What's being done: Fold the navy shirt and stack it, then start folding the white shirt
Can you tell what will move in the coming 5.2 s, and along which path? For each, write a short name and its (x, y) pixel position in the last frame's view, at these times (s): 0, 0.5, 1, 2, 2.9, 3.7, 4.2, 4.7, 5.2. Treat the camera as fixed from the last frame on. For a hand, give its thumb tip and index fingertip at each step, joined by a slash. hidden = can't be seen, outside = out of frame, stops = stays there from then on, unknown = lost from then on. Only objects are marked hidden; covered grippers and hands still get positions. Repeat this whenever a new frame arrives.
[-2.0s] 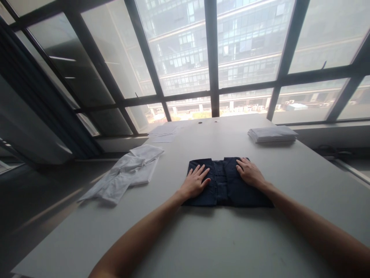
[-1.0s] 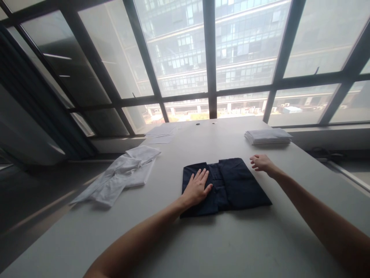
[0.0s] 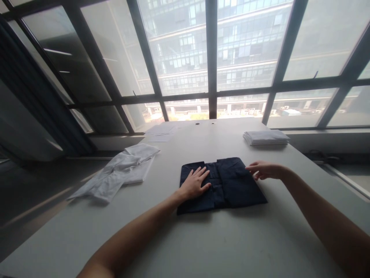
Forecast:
navy shirt: (220, 186) (220, 185) (199, 187) (198, 190) (197, 188) (204, 186) (204, 184) stops
left hand: (212, 185)/(211, 172) (215, 192)/(218, 180) (191, 160)/(197, 166) (188, 172)/(193, 172) (194, 181)/(200, 172) (196, 169)/(193, 166) (191, 172)/(190, 166) (184, 183)/(190, 179) (180, 190)/(187, 183)
right hand: (244, 169)/(249, 173) (235, 162)/(233, 160) (191, 163)/(194, 158) (201, 176)/(202, 165) (193, 210)/(188, 188) (218, 207)/(212, 210) (221, 211)/(213, 197) (223, 196)/(215, 194) (220, 211)/(211, 204)

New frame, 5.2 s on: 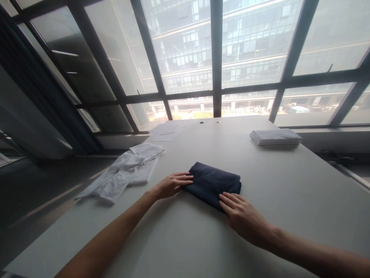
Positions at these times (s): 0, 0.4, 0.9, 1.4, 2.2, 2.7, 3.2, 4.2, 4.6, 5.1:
navy shirt: (212, 185) (212, 189) (208, 186) (210, 186) (222, 167) (230, 170) (265, 142) (272, 132) stops
left hand: (186, 192)/(192, 185) (212, 176)/(216, 168) (194, 165)/(193, 160) unknown
right hand: (228, 216)/(217, 208) (212, 180)/(215, 168) (235, 181)/(236, 173) (238, 199)/(238, 199) (251, 168)/(236, 173) (244, 171)/(246, 170) (282, 146)/(288, 144) unknown

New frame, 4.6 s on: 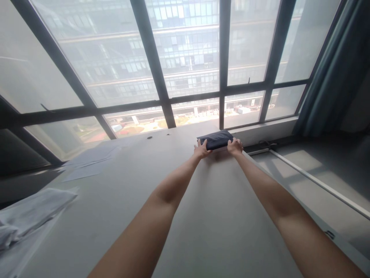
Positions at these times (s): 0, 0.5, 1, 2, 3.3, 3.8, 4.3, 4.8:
white shirt: (14, 225) (14, 225) (14, 225) (14, 225) (14, 225) (14, 225) outside outside
left hand: (213, 151)/(206, 140) (207, 143)/(204, 142) (205, 144)/(203, 141) (153, 195)/(159, 188) (149, 202)/(151, 194) (85, 195)/(84, 184) (58, 223)/(51, 214) (3, 214)/(13, 208)

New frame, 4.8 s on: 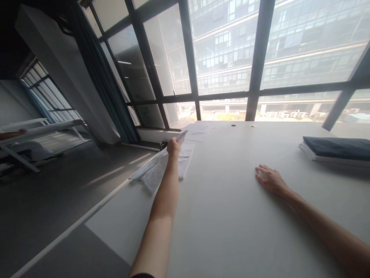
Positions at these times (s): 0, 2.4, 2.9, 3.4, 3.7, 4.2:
white shirt: (160, 162) (229, 166) (244, 167) (248, 167) stops
left hand: (177, 141)/(178, 140) (216, 168)/(218, 161) (240, 161)/(238, 155) (244, 161)/(242, 154) (245, 161)/(242, 154) (247, 162)/(244, 155)
right hand: (258, 174)/(255, 169) (229, 176)/(229, 171) (248, 156)/(246, 154) (246, 160)/(244, 154) (247, 161)/(245, 155) (248, 162)/(247, 156)

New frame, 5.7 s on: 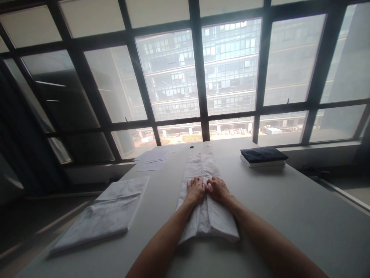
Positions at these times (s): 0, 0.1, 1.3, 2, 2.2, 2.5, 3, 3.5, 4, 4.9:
left hand: (203, 185)/(203, 180) (203, 185)/(203, 180) (160, 187)/(161, 186) (193, 204)/(195, 196) (183, 193)/(190, 185) (159, 183)/(163, 182) (169, 190)/(169, 182) (158, 181)/(158, 185) (105, 176)/(95, 172) (195, 202)/(194, 193)
right hand: (206, 186)/(207, 186) (206, 187)/(207, 185) (244, 179)/(244, 181) (230, 193)/(230, 185) (230, 193)/(230, 186) (230, 193)/(230, 186) (231, 193)/(230, 186) (231, 193)/(231, 186) (232, 193)/(231, 186) (248, 176)/(249, 178)

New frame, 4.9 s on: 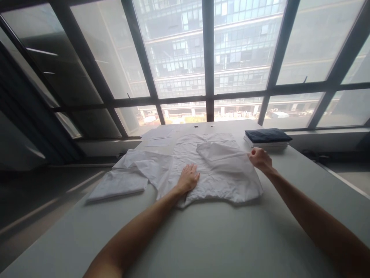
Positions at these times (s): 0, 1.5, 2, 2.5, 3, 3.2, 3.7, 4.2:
left hand: (198, 173)/(198, 166) (199, 173)/(199, 167) (199, 172)/(200, 167) (198, 190)/(198, 182) (194, 210)/(197, 204) (209, 189)/(209, 191) (216, 189)/(215, 176) (213, 173)/(216, 169)
right hand: (249, 153)/(250, 155) (267, 146)/(266, 148) (314, 147)/(309, 140) (225, 182)/(230, 183) (237, 205)/(225, 197) (222, 193)/(221, 195) (215, 189)/(213, 175) (222, 171)/(217, 171)

